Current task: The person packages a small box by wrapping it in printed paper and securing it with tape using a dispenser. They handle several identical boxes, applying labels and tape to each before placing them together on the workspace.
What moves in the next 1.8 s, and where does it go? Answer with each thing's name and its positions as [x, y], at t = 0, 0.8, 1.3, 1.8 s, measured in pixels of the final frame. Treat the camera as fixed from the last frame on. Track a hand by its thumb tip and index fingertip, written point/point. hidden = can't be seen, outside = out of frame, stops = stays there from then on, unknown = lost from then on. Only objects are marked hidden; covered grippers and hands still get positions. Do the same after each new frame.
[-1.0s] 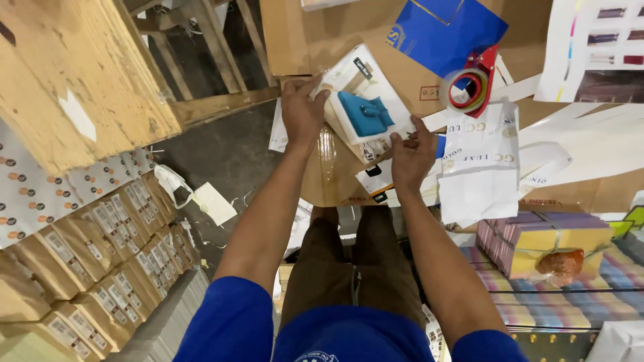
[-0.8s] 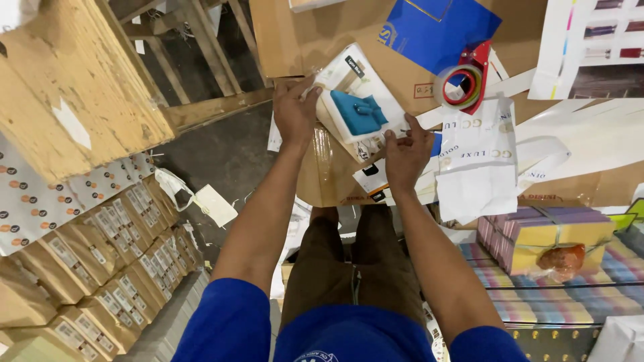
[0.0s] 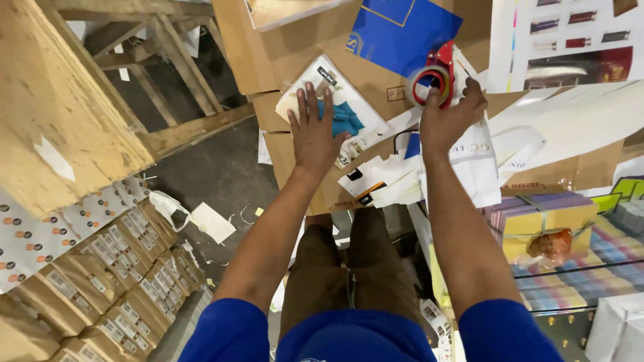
red tape dispenser: [434, 78] [401, 165] [393, 172] [396, 166]
left hand: [349, 134]/[328, 89] [373, 140]/[372, 138] [371, 147]/[368, 144] [368, 127]/[368, 126]
right hand: [431, 90]/[460, 79] [411, 172]/[397, 163] [404, 180]/[391, 172] [404, 178]/[393, 161]

